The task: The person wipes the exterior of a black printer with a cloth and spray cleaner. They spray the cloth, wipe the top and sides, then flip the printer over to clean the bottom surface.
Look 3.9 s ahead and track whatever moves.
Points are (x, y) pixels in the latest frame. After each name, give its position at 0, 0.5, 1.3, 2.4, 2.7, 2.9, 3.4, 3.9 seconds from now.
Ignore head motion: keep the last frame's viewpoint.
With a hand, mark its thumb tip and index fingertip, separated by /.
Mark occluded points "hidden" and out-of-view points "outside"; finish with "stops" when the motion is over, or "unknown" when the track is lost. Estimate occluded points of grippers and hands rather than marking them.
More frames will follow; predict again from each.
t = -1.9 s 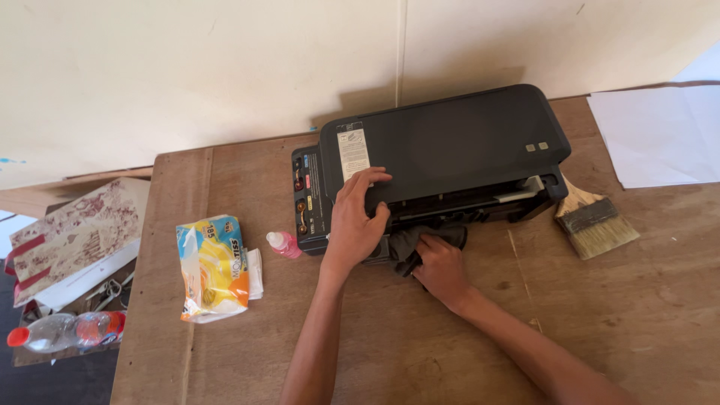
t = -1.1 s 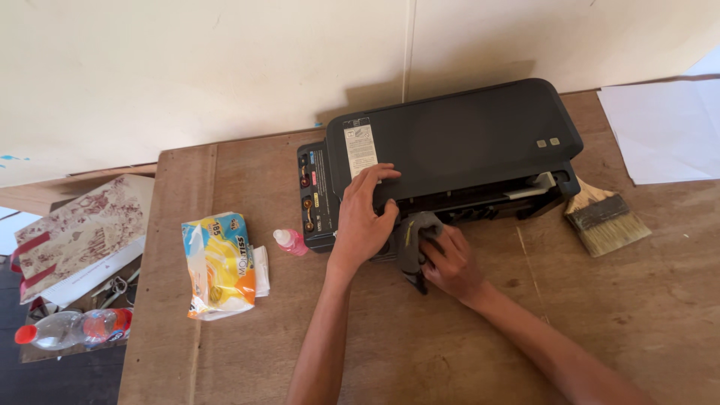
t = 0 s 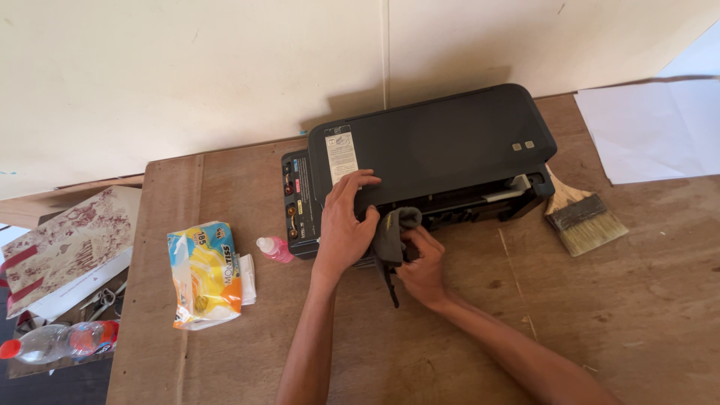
dark grey cloth: (394, 239) (396, 238) (391, 243) (416, 247) (418, 246) (437, 247) (425, 247) (422, 249)
right hand: (386, 249)/(396, 238) (400, 251)/(407, 241) (401, 253)/(396, 240) (414, 253)/(405, 239) (421, 260)/(411, 243) (441, 260)/(437, 247) (410, 269)/(413, 252) (407, 264)/(404, 254)

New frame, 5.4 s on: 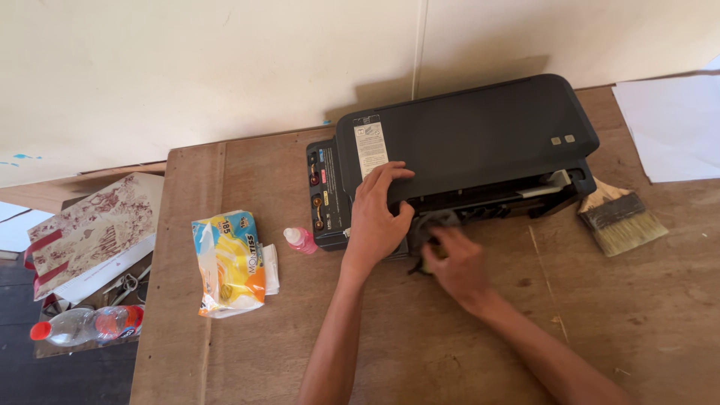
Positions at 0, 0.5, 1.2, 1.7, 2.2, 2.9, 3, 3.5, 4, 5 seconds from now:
dark grey cloth: (430, 233) (432, 233) (449, 239) (433, 245) (433, 247) (431, 229) (429, 238) (427, 240) (427, 237) (438, 239)
right hand: (426, 243)/(432, 226) (430, 244)/(437, 227) (448, 248)/(453, 236) (431, 253)/(432, 238) (426, 255)/(430, 242) (421, 240)/(427, 227) (423, 247)/(425, 233) (425, 252)/(425, 236) (425, 252)/(426, 238) (447, 249)/(454, 242)

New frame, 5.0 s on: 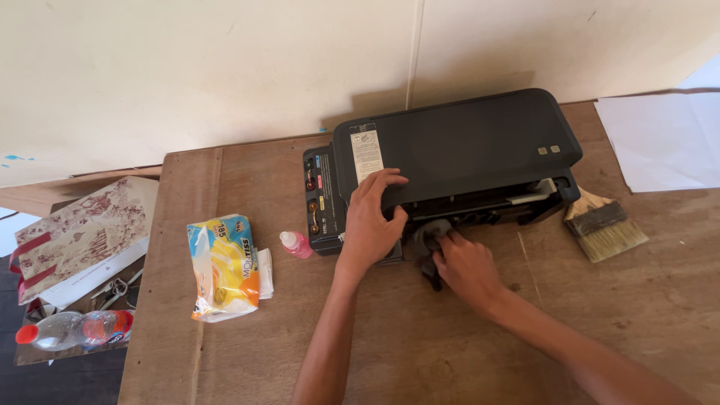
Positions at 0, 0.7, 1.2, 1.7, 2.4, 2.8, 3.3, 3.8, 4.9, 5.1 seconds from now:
dark grey cloth: (429, 244) (443, 249) (433, 250) (416, 249) (430, 253) (406, 264) (346, 225) (374, 209) (360, 210) (356, 205)
left hand: (396, 209)/(401, 182) (396, 210)/(401, 183) (396, 209)/(400, 183) (396, 210)/(401, 184) (405, 214)/(401, 184) (384, 262)/(391, 246) (340, 273)/(340, 233) (395, 241)/(389, 200) (367, 234)/(370, 206) (361, 228)/(364, 201)
right hand: (437, 254)/(444, 247) (450, 255)/(459, 255) (439, 258)/(446, 255) (413, 262)/(416, 252) (465, 233)/(445, 227) (421, 251)/(403, 231) (404, 190)/(399, 180) (422, 186)/(401, 167) (412, 188)/(405, 165) (498, 149)/(504, 129)

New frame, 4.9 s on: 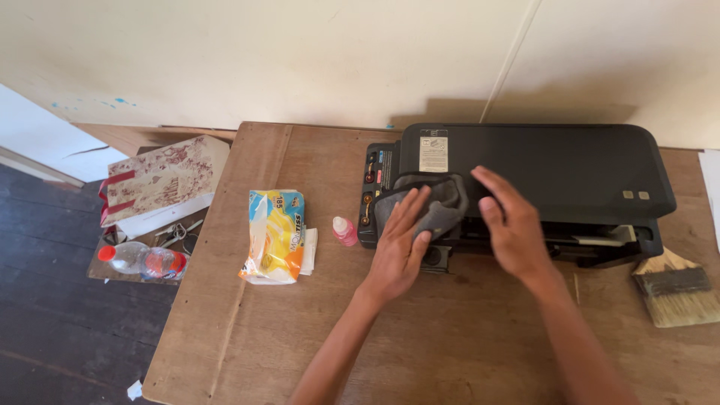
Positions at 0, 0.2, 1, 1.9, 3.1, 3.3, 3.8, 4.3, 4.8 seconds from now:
dark grey cloth: (424, 208) (420, 202) (424, 189) (450, 234) (392, 210) (418, 220) (403, 262) (437, 233) (442, 227)
black printer: (518, 190) (518, 190) (526, 194) (536, 202) stops
left hand: (427, 232)/(435, 206) (422, 225)/(430, 200) (415, 202)/(405, 168) (467, 279)/(474, 238) (392, 233)/(393, 209) (430, 252)/(436, 224) (355, 248)/(377, 244) (338, 231)/(310, 208) (355, 222)/(334, 204)
right hand: (484, 196)/(480, 172) (590, 174)/(601, 154) (655, 203)/(664, 199) (519, 174)/(482, 166) (498, 182)/(470, 178) (499, 181)/(472, 177) (466, 225)/(443, 189) (459, 222)/(448, 219) (469, 210)/(454, 211)

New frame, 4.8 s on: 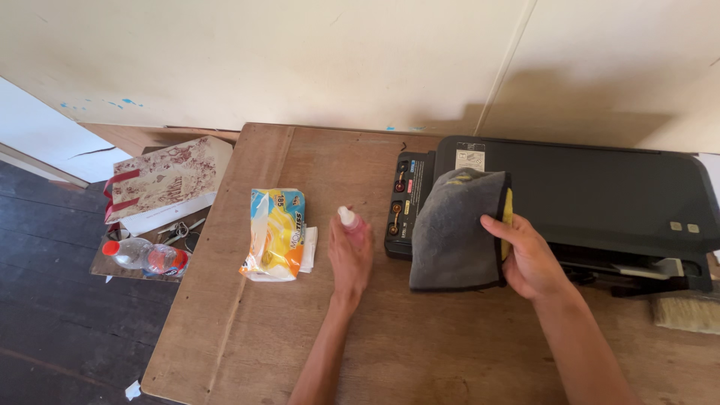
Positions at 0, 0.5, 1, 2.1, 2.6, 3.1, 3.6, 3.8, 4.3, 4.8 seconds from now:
dark grey cloth: (459, 232) (467, 230) (469, 229) (461, 228) (444, 258) (367, 237) (437, 231) (408, 239) (409, 204) (409, 239)
small pink spray bottle: (352, 224) (431, 242) (430, 237) (336, 219) (335, 225) stops
left hand: (368, 224)/(348, 205) (434, 256)/(448, 193) (442, 248)/(451, 200) (347, 215)/(330, 198) (392, 274)/(396, 247) (401, 266)/(384, 236) (449, 264)/(435, 213) (418, 263)/(419, 223) (420, 222)/(415, 181) (414, 266)/(415, 226)
right hand: (487, 216)/(471, 216) (488, 211)/(472, 208) (492, 203)/(470, 206) (501, 203)/(476, 201) (483, 233)/(460, 233) (528, 188)/(516, 165) (510, 183)/(498, 170) (509, 183)/(498, 170) (493, 193)/(488, 177) (491, 195)/(486, 181)

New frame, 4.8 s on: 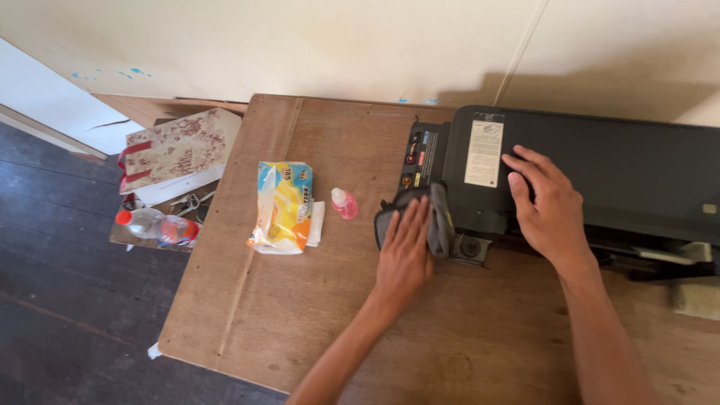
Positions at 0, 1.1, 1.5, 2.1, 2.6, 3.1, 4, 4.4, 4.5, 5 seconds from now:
dark grey cloth: (421, 220) (416, 199) (404, 203) (404, 218) (406, 220) (410, 218) (419, 246) (432, 247) (426, 249) (424, 246)
left hand: (426, 248)/(428, 207) (417, 222)/(409, 183) (408, 230)/(400, 196) (398, 240)/(407, 224) (412, 243)/(417, 229) (409, 239)/(412, 225) (412, 256)/(414, 238) (426, 257)/(431, 242) (421, 257)/(426, 240) (425, 252)/(422, 237)
right hand: (513, 175)/(507, 160) (507, 183)/(508, 160) stops

